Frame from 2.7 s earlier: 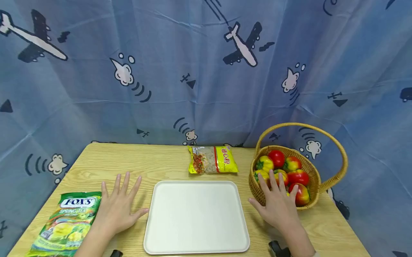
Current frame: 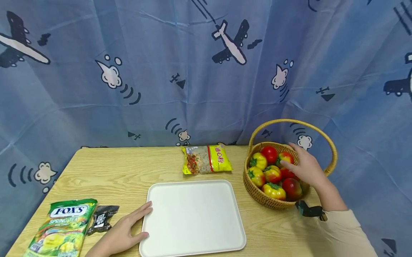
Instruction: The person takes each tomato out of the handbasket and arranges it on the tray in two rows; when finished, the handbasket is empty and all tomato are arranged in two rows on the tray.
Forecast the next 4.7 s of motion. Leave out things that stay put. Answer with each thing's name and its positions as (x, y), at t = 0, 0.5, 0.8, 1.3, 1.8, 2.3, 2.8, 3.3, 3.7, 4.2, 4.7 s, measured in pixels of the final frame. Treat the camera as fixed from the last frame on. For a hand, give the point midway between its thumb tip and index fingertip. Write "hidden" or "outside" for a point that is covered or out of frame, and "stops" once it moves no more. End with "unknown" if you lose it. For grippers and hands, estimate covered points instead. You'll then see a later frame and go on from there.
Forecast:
red-yellow tomato: (286, 159) (286, 159) (286, 159) (284, 158) (283, 157) (283, 157) (286, 151) (287, 147) (281, 150) (267, 155) (251, 160)
right hand: (291, 151) (284, 147) (286, 149) (288, 154) (287, 158) (288, 156) (293, 151) (292, 146) (287, 146) (275, 152) (259, 158)

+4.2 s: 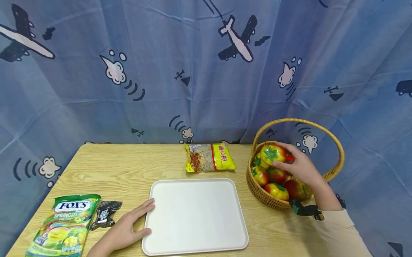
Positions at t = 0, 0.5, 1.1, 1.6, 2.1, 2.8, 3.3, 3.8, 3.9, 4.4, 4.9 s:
red-yellow tomato: (273, 155) (255, 160) (219, 173) (192, 182) (180, 185) (172, 186) stops
right hand: (281, 152) (263, 158) (228, 171) (201, 179) (189, 181) (180, 183) (178, 181) (178, 181) (178, 181) (184, 179) (203, 175)

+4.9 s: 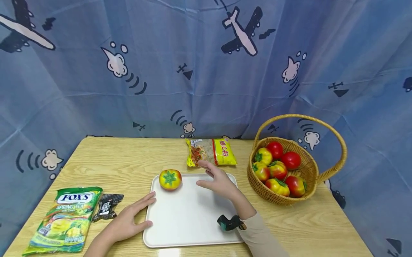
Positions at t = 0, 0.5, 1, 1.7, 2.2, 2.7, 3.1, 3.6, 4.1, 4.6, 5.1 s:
red-yellow tomato: (291, 160) (291, 160) (291, 160) (291, 160) (289, 161) (288, 159) (288, 160) (287, 161) (291, 159) (291, 154) (282, 150)
right hand: (205, 170) (239, 158) (271, 146) (288, 141) (290, 149) (290, 157) (291, 161) (293, 162) (295, 160) (296, 153) (288, 148)

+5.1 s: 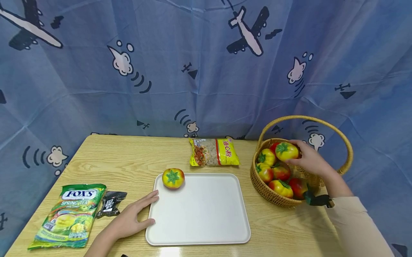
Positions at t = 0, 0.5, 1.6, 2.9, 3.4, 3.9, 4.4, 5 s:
red-yellow tomato: (286, 151) (266, 152) (211, 162) (195, 177) stops
right hand: (292, 150) (271, 150) (219, 161) (202, 176) (202, 176) (203, 176) (212, 170) (225, 165)

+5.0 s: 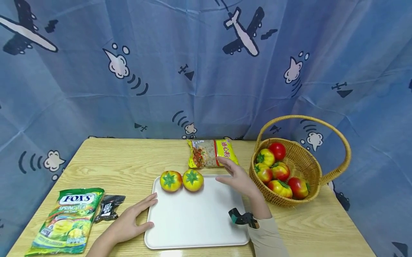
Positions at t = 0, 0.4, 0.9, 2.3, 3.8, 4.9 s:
right hand: (223, 166) (246, 156) (271, 149) (271, 156) (276, 153) (273, 152)

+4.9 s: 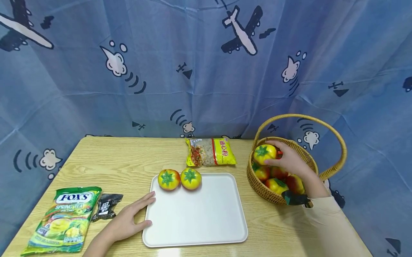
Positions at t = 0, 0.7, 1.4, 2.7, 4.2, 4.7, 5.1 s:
yellow-red tomato: (265, 154) (242, 160) (217, 169) (211, 177) stops
right hand: (271, 151) (248, 158) (224, 167) (218, 175) (226, 169) (245, 160) (269, 151)

